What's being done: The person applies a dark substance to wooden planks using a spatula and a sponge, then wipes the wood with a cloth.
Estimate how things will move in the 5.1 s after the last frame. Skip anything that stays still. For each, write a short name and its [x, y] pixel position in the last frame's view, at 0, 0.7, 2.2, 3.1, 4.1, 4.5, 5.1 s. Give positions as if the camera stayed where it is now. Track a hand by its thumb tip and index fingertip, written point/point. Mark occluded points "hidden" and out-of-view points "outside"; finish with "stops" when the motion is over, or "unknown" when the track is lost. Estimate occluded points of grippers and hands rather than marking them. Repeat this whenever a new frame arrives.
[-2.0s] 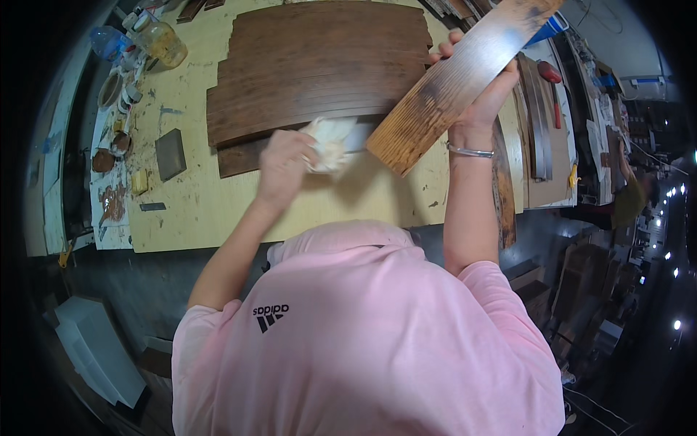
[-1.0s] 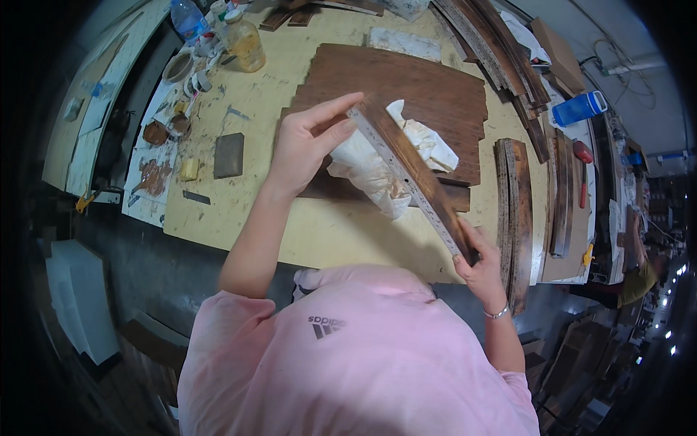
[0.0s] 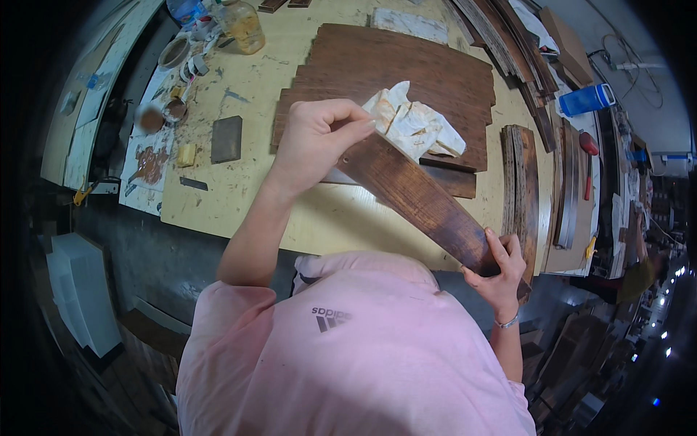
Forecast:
curved wooden plank with scorch spots: [428, 205] [428, 215] [378, 235] [371, 236] [362, 234] [386, 212] [393, 142]
gray sanding block: [225, 138] [225, 138] [225, 138] [257, 199] [248, 175] stops
left hand: [367, 130]/[373, 123] [355, 147]/[366, 143] [291, 179]/[290, 186] [265, 220]/[268, 193] [297, 248]/[293, 212] [320, 270]/[311, 205] [138, 173]/[139, 169]
right hand: [464, 266]/[486, 227] [475, 269]/[492, 228] [414, 256]/[409, 220] [318, 227]/[327, 216] [361, 250]/[351, 253] [417, 201]/[408, 168] [387, 138]/[375, 119]

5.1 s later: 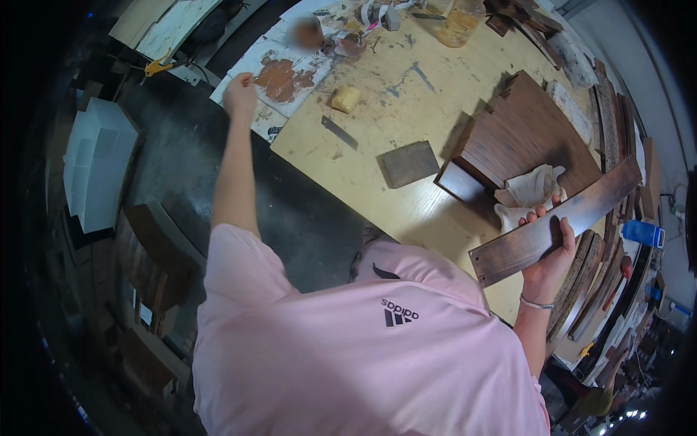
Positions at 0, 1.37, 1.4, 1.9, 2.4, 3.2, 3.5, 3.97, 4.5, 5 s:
curved wooden plank with scorch spots: [561, 223] [559, 204] [563, 206] [575, 217] [579, 216] [587, 214] [581, 214] [585, 227] [590, 241] [599, 287]
narrow metal spatula: [259, 80] [250, 83] [251, 81] [273, 60] [490, 191] [488, 191] [462, 155] [266, 93] [272, 101] [272, 101]
left hand: [252, 79]/[254, 74] [238, 94]/[237, 92] [237, 93]/[235, 93] [253, 77]/[258, 73] [434, 167]/[454, 159] [442, 170]/[461, 165] [413, 141]/[429, 132] [254, 110]/[252, 99] [343, 112]/[343, 96] [516, 215]/[529, 205]
right hand: [564, 221]/[553, 195] [577, 203]/[563, 173] [579, 202]/[566, 173] [589, 209]/[582, 181] [596, 208]/[590, 179] [603, 213]/[596, 181] [601, 215]/[593, 182] [599, 227]/[594, 201] [598, 243]/[594, 216] [601, 283]/[603, 260]

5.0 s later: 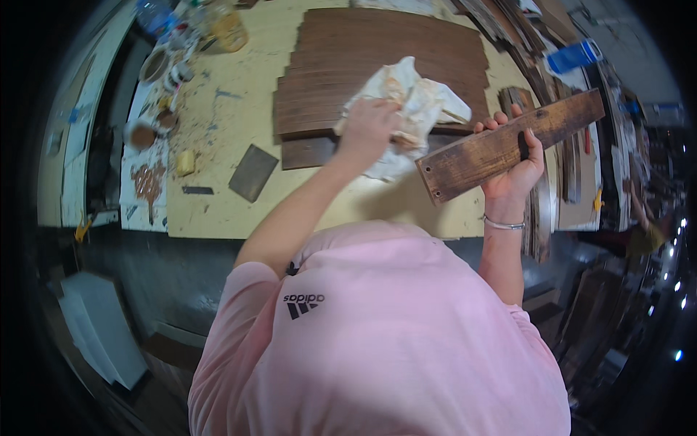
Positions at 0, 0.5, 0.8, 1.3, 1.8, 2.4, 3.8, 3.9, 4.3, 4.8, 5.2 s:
curved wooden plank with scorch spots: [512, 144] [553, 173] [567, 174] [547, 161] [520, 181] [554, 174] stops
dark glossy curved wooden plank: [376, 149] [376, 149] [376, 149] [376, 149] [376, 149] [376, 149] [402, 197] [395, 169] [420, 113] [515, 92] [450, 89]
stained white cloth: [405, 109] [454, 119] [442, 116] [426, 95] [426, 95] [413, 106] [327, 145] [277, 105] [347, 93] [350, 107] [350, 107]
yellow sponge: [185, 162] [185, 162] [185, 162] [185, 162] [185, 162] [185, 162] [185, 162] [185, 162] [185, 162] [185, 162] [181, 147]
left hand: [391, 135]/[396, 116] [423, 149]/[458, 138] [427, 129]/[450, 110] [445, 154]/[478, 118] [415, 142]/[461, 122] [396, 143]/[419, 115] [300, 130]/[303, 122] [259, 105]/[258, 98] [323, 82]/[319, 64] [182, 162]/[176, 157] [192, 145]/[179, 145]
right hand: [529, 135]/[516, 109] [555, 161]/[547, 138] [561, 163]/[558, 143] [459, 168]/[453, 155] [488, 194]/[501, 157] [534, 188]/[551, 179] [446, 229]/[461, 203] [456, 227]/[473, 200] [460, 198]/[481, 170] [520, 149]/[491, 146] [464, 137]/[457, 128]

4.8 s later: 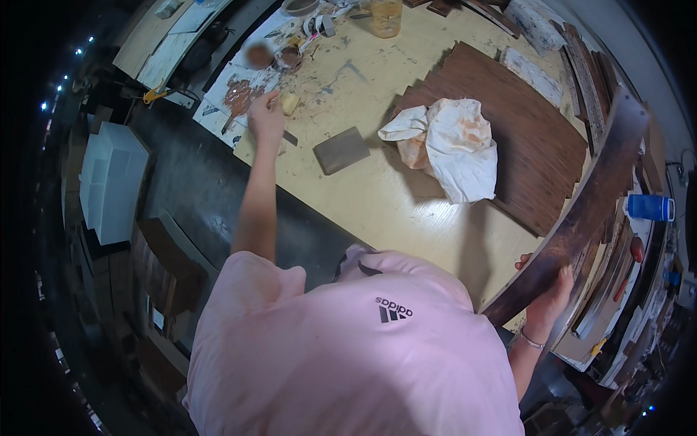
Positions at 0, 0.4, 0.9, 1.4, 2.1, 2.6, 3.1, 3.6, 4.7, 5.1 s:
dark glossy curved wooden plank: [588, 213] [543, 174] [520, 195] [534, 209] [575, 210] [593, 224] [570, 215] [542, 230] [580, 288] [576, 301]
stained white cloth: [449, 145] [449, 145] [449, 145] [449, 145] [449, 145] [449, 145] [449, 145] [449, 145] [453, 141] [399, 84]
yellow sponge: [289, 104] [292, 88] [494, 75] [527, 102] [515, 269] [497, 264] [561, 268] [565, 165] [476, 163] [409, 77]
left hand: [284, 100]/[280, 92] [301, 92]/[289, 84] [493, 99]/[486, 67] [524, 130]/[526, 99] [502, 267]/[525, 253] [486, 266]/[508, 250] [547, 273]/[573, 255] [556, 173]/[566, 149] [470, 163]/[473, 149] [402, 78]/[400, 70]
right hand: [567, 263]/[546, 248] [530, 228]/[528, 217] [511, 260]/[511, 259] [521, 265]/[518, 266] [585, 213]/[573, 217] [613, 222]/[603, 211] [566, 205]/[562, 207] [530, 238]/[517, 253] [571, 301]/[577, 302] [487, 225]/[496, 213]

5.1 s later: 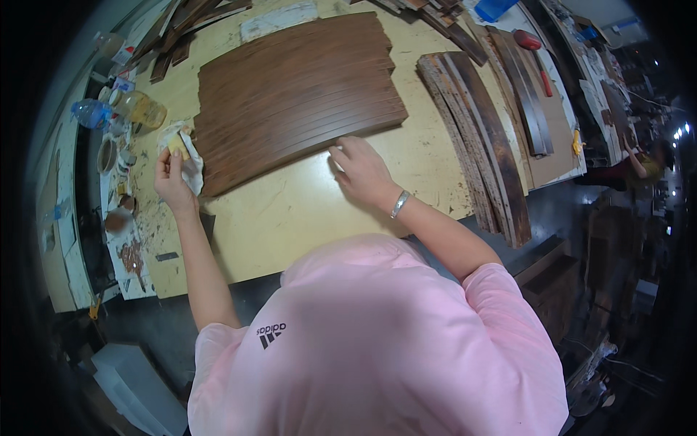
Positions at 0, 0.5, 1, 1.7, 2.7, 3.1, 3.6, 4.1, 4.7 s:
curved wooden plank with mottled patch: [305, 149] [308, 155] [311, 203] [354, 165] [383, 66] [411, 56] [389, 82] [359, 145] [343, 134]
yellow sponge: [178, 147] [190, 183] [172, 199] [263, 182] [359, 213] [348, 202] [399, 175] [258, 65] [144, 244]
left hand: [177, 152]/[175, 146] [192, 191]/[191, 177] [196, 198]/[185, 189] [289, 180]/[269, 163] [360, 215]/[357, 191] [349, 208]/[343, 184] [393, 185]/[392, 147] [289, 61]/[272, 46] [154, 228]/[144, 233]
right hand: [340, 168]/[336, 153] [335, 158]/[333, 146] [363, 193]/[375, 197] [406, 194]/[414, 208] [398, 61]/[391, 68] [423, 47]/[409, 51] [381, 82]/[367, 89] [362, 162]/[367, 185] [372, 149]/[360, 182]

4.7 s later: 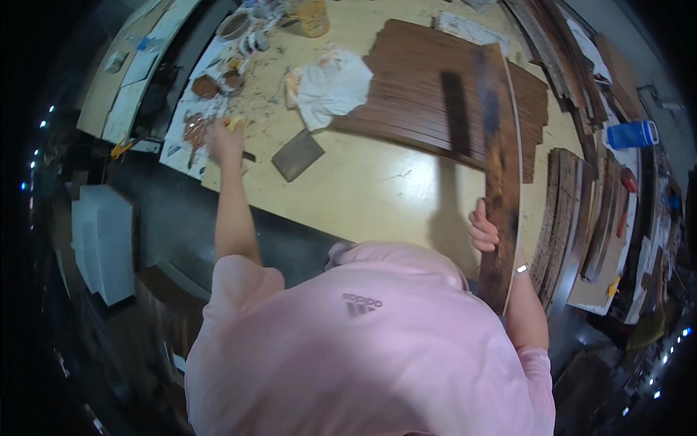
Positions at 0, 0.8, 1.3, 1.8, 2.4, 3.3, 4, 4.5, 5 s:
curved wooden plank with mottled patch: [501, 174] [511, 155] [515, 139] [507, 145] [543, 167] [557, 178] [557, 183] [555, 181] [566, 185]
stained white cloth: [329, 86] [399, 54] [499, 182] [521, 157] [463, 144] [467, 178] [462, 169] stops
yellow sponge: [233, 124] [248, 127] stops
left hand: [245, 118]/[231, 115] [353, 37]/[373, 33] [488, 182]/[505, 177] [493, 150]/[507, 148] [429, 145]/[446, 131] [469, 189]/[471, 165] [501, 218]/[513, 186] [489, 221]/[498, 202] [477, 201]/[485, 193]
right hand: [502, 198]/[481, 217] [529, 153]/[496, 143] [537, 138]/[513, 124] [528, 139]/[515, 129] [571, 153]/[537, 137] [593, 176]/[564, 141] [589, 189]/[565, 150] [588, 186]/[565, 150] [597, 199]/[582, 160]

